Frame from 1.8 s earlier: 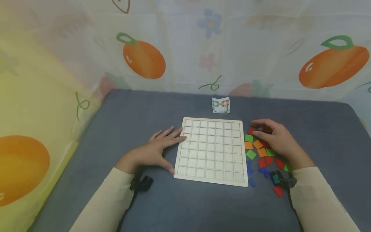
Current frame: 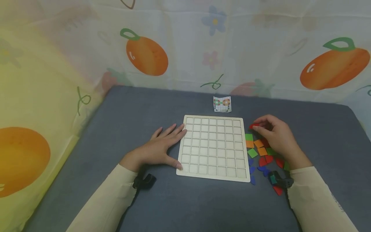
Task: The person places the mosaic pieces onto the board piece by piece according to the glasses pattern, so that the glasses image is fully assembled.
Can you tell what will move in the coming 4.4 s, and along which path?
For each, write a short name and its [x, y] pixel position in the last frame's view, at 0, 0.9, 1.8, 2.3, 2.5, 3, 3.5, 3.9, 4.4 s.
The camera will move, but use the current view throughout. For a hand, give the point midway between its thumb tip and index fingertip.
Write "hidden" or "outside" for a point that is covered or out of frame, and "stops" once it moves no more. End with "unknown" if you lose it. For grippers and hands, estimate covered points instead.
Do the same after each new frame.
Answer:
red quarter-circle mosaic piece: [254, 126] [237, 130] [201, 128] [190, 127] stops
right hand: [249, 125] [234, 128] [199, 126] [189, 123] [187, 125] [186, 125] [185, 125] [189, 117] [212, 109]

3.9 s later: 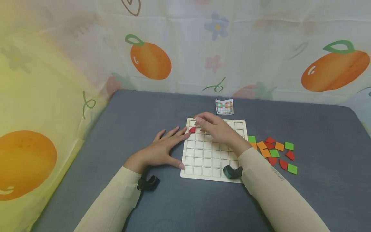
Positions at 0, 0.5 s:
right hand: [192, 119] [215, 111]

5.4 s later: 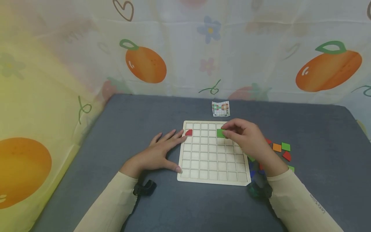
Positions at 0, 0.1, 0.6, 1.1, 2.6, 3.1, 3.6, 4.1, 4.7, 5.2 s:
green square mosaic piece: [220, 133] [216, 133] [202, 132] [198, 132] stops
right hand: [219, 131] [214, 131] [200, 128] [194, 129] [203, 120] [224, 116] [250, 118] [269, 121] [260, 136] [259, 139]

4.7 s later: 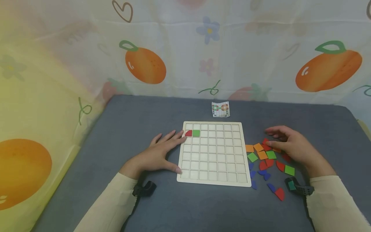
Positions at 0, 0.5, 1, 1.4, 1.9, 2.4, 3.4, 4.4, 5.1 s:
red quarter-circle mosaic piece: [265, 141] [266, 140] [268, 138] [269, 135] [270, 132] [264, 130] [230, 129] [204, 133] [203, 134]
right hand: [260, 137] [259, 139] [261, 140] [262, 135] [264, 130] [256, 131] [225, 129] [201, 131] [201, 130]

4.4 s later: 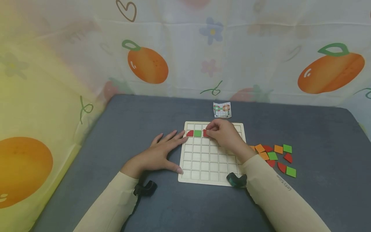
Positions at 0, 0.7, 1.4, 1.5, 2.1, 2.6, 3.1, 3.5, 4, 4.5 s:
right hand: [203, 131] [202, 130] [202, 126] [205, 124] [232, 121] [255, 125] [250, 139] [244, 146] [246, 145] [246, 144]

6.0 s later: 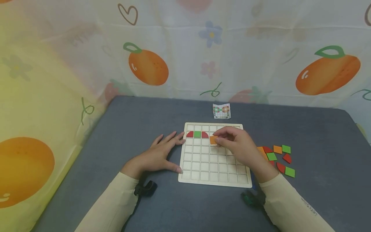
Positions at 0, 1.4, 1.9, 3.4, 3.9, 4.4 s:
orange square mosaic piece: [213, 140] [188, 141] stops
right hand: [211, 138] [187, 138] [188, 136] [244, 128] [270, 126] [269, 137]

